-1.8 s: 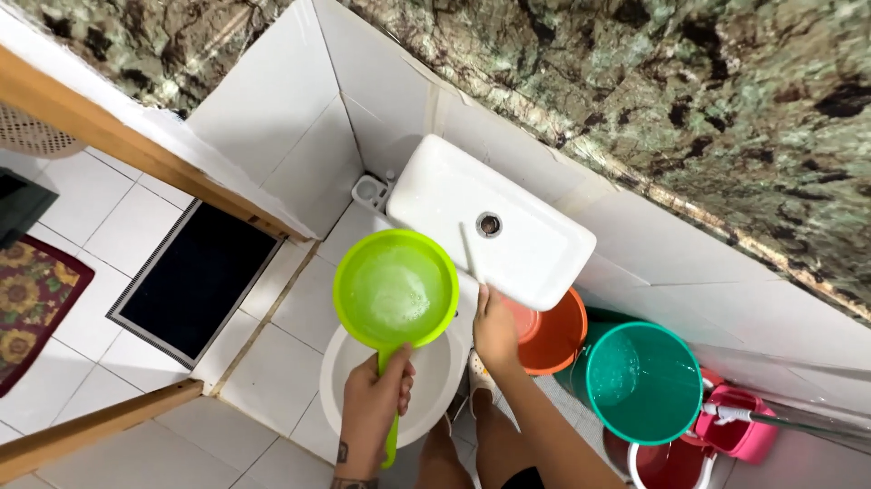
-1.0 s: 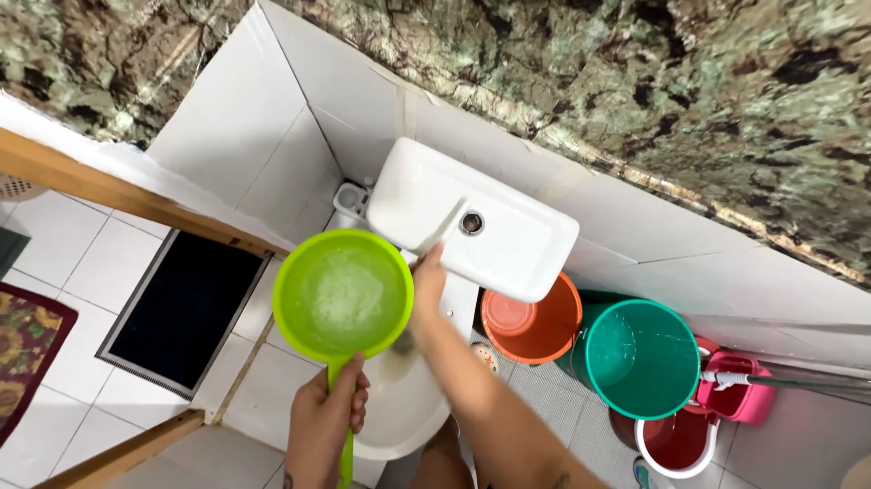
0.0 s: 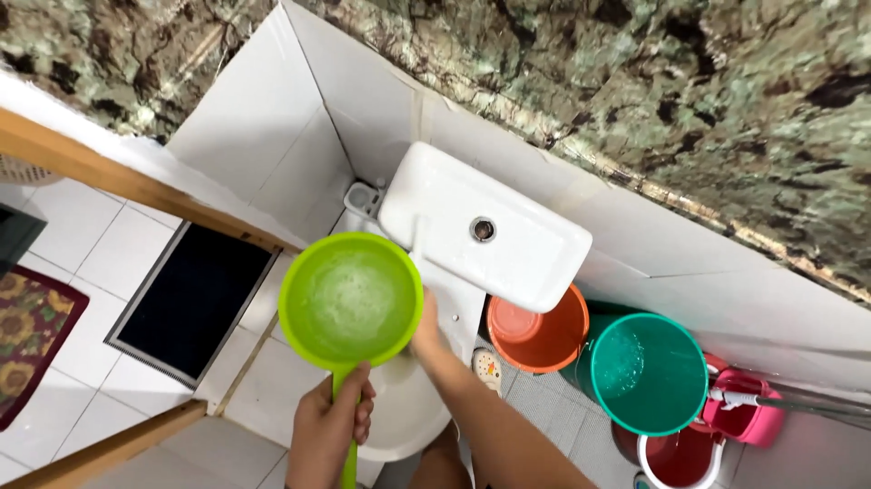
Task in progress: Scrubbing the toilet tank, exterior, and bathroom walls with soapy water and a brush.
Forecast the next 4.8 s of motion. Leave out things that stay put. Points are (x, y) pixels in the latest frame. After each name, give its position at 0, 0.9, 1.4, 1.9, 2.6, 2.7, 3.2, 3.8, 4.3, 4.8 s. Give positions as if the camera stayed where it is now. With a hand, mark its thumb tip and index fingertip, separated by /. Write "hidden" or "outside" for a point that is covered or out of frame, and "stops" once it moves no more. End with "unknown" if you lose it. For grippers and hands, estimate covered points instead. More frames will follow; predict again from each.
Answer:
lime green water dipper: (351, 304) (395, 318) (441, 298) (451, 251) (443, 247) (446, 250) (443, 244) (442, 258) (419, 263) (410, 282)
white scrub brush with handle: (418, 258) (555, 274) (513, 289) (579, 256) (587, 261) (609, 260) (597, 247) (601, 265) (552, 238) (525, 217)
left hand: (364, 368)/(367, 397) (408, 382)/(412, 411) (457, 352)/(463, 378) (470, 302)/(477, 327) (466, 290)/(471, 312) (467, 292)/(472, 313) (467, 287)/(472, 310) (464, 295)/(470, 318) (444, 308)/(455, 331) (432, 324)/(441, 348)
right hand: (413, 268)/(404, 287) (553, 287)/(537, 318) (533, 301)/(529, 318) (582, 272)/(574, 290) (594, 278)/(579, 302) (606, 271)/(588, 296) (596, 259)/(573, 282) (598, 287)/(583, 305) (553, 251)/(539, 270) (528, 227)/(523, 248)

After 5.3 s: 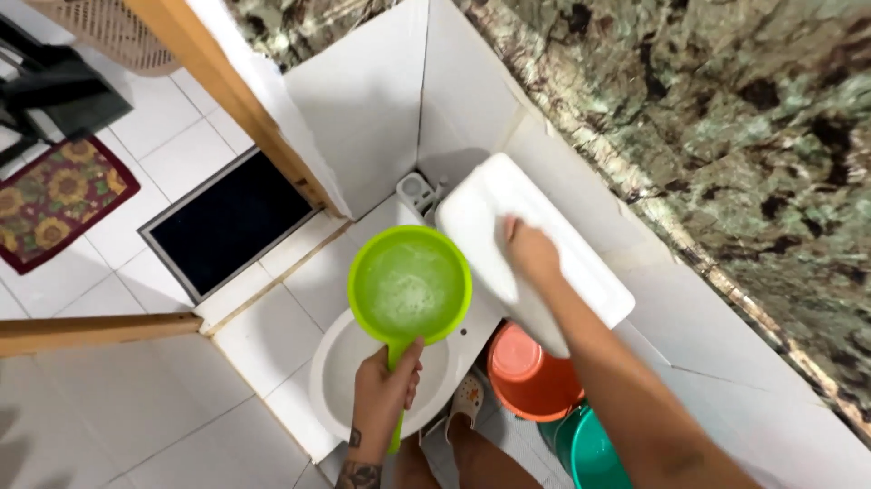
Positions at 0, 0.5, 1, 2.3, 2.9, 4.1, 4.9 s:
lime green water dipper: (410, 289) (365, 316) (369, 345) (487, 407) (485, 421) (385, 346) (406, 354)
white scrub brush with handle: (498, 212) (460, 265) (499, 310) (598, 348) (611, 409) (454, 267) (472, 299)
left hand: (419, 344)/(419, 372) (370, 372)/(370, 398) (370, 404)/(367, 428) (495, 464)/outside (486, 475)/outside (384, 373)/(389, 401) (399, 382)/(411, 409)
right hand: (507, 218)/(514, 233) (477, 262)/(500, 269) (528, 310)/(528, 308) (581, 350)/(587, 355) (623, 432)/(612, 452) (460, 284)/(456, 290) (483, 310)/(478, 319)

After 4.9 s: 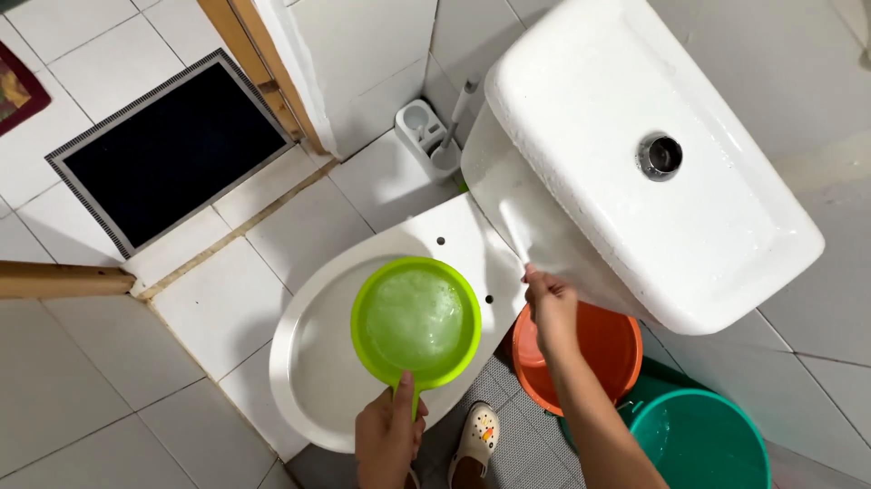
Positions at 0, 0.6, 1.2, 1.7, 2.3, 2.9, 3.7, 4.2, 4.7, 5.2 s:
lime green water dipper: (415, 326) (433, 362) (465, 374) (478, 369) (507, 381) (519, 347) (480, 371) (479, 388) (510, 390) (529, 394)
white scrub brush with handle: (520, 244) (546, 268) (570, 289) (607, 290) (562, 388) (605, 300) (605, 293) (622, 325) (650, 350) (627, 337)
left hand: (404, 371)/(422, 414) (427, 407)/(441, 453) (457, 422)/(465, 468) (467, 426)/(474, 474) (509, 436)/(494, 451) (514, 397)/(513, 446) (473, 423)/(476, 474) (467, 443)/outside (497, 448)/outside (516, 446)/outside
right hand: (538, 261)/(527, 276) (571, 293)/(561, 310) (598, 313)/(585, 328) (623, 331)/(609, 342) (599, 407)/(609, 394) (629, 342)/(628, 338) (622, 324)/(617, 324) (642, 364)/(631, 370) (676, 384)/(670, 387) (648, 359)/(648, 373)

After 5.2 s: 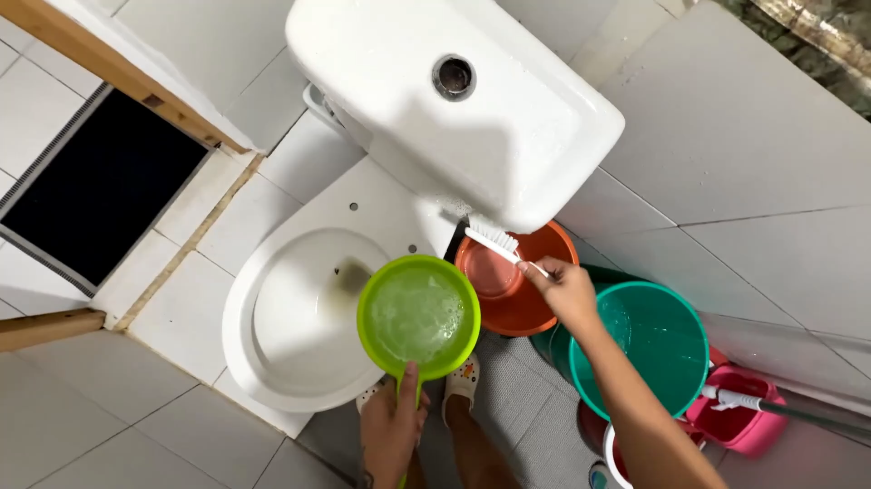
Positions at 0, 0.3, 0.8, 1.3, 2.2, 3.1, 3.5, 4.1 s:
lime green water dipper: (418, 321) (410, 321) (373, 326) (338, 311) (391, 301) (368, 279) (397, 272) (359, 281)
white scrub brush with handle: (506, 251) (474, 241) (405, 190) (347, 151) (464, 239) (513, 254) (550, 214) (564, 200)
left hand: (408, 365)/(422, 405) (406, 367)/(425, 402) (369, 363)/(387, 394) (335, 345)/(355, 372) (386, 336)/(398, 367) (351, 322)/(380, 355) (376, 316)/(406, 344) (336, 324)/(374, 354)
right hand: (524, 266)/(531, 278) (489, 255)/(499, 270) (419, 208)/(429, 229) (356, 161)/(367, 184) (478, 257)/(480, 266) (502, 265)/(483, 281) (533, 233)/(510, 247) (553, 214)/(533, 237)

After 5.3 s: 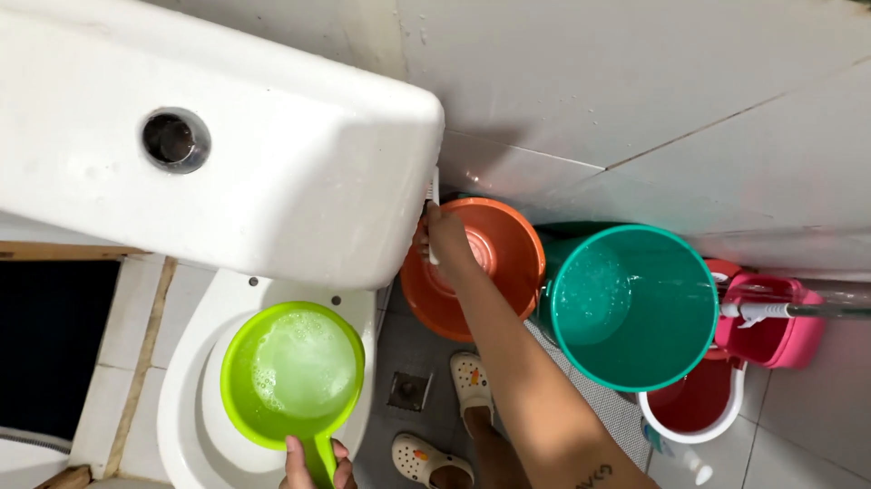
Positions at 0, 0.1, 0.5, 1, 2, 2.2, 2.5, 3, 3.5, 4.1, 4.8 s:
lime green water dipper: (293, 379) (291, 375) (290, 383) (267, 403) outside outside outside outside outside outside outside
white scrub brush with handle: (434, 204) (423, 236) (437, 218) (414, 293) (376, 375) outside outside outside outside outside (87, 132)
left hand: (281, 438)/(337, 453) (286, 435)/(338, 448) (276, 450)/(332, 470) (253, 467)/(316, 488) outside outside outside outside outside outside outside
right hand: (426, 212)/(422, 232) (420, 237)/(415, 255) (421, 246)/(405, 285) (407, 307)/(387, 341) (419, 417)/(429, 412) outside outside outside outside outside (95, 156)/(79, 162)

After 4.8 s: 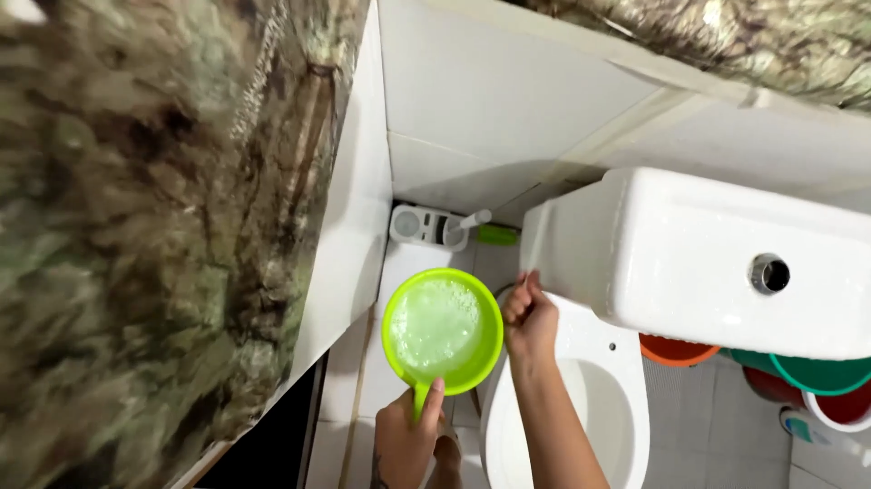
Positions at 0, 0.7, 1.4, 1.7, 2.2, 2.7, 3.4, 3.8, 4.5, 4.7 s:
lime green water dipper: (442, 334) (451, 348) (444, 356) (448, 355) (450, 354) (473, 361) (587, 479) outside outside (630, 473)
white scrub brush with handle: (533, 255) (569, 261) (539, 278) (523, 283) (522, 255) (529, 306) (598, 314) (639, 332) (629, 319) (680, 329)
left hand: (437, 385)/(438, 414) (450, 403)/(451, 423) (438, 404)/(450, 442) (440, 404)/(453, 441) (448, 413)/(454, 447) (474, 413)/(485, 449) outside outside outside outside
right hand: (545, 274)/(532, 280) (569, 298)/(553, 312) (540, 309)/(535, 316) (526, 309)/(521, 318) (524, 270)/(519, 286) (539, 321)/(541, 333) (620, 330)/(642, 339) (659, 340)/(675, 343) (656, 331)/(667, 325) (702, 340)/(705, 337)

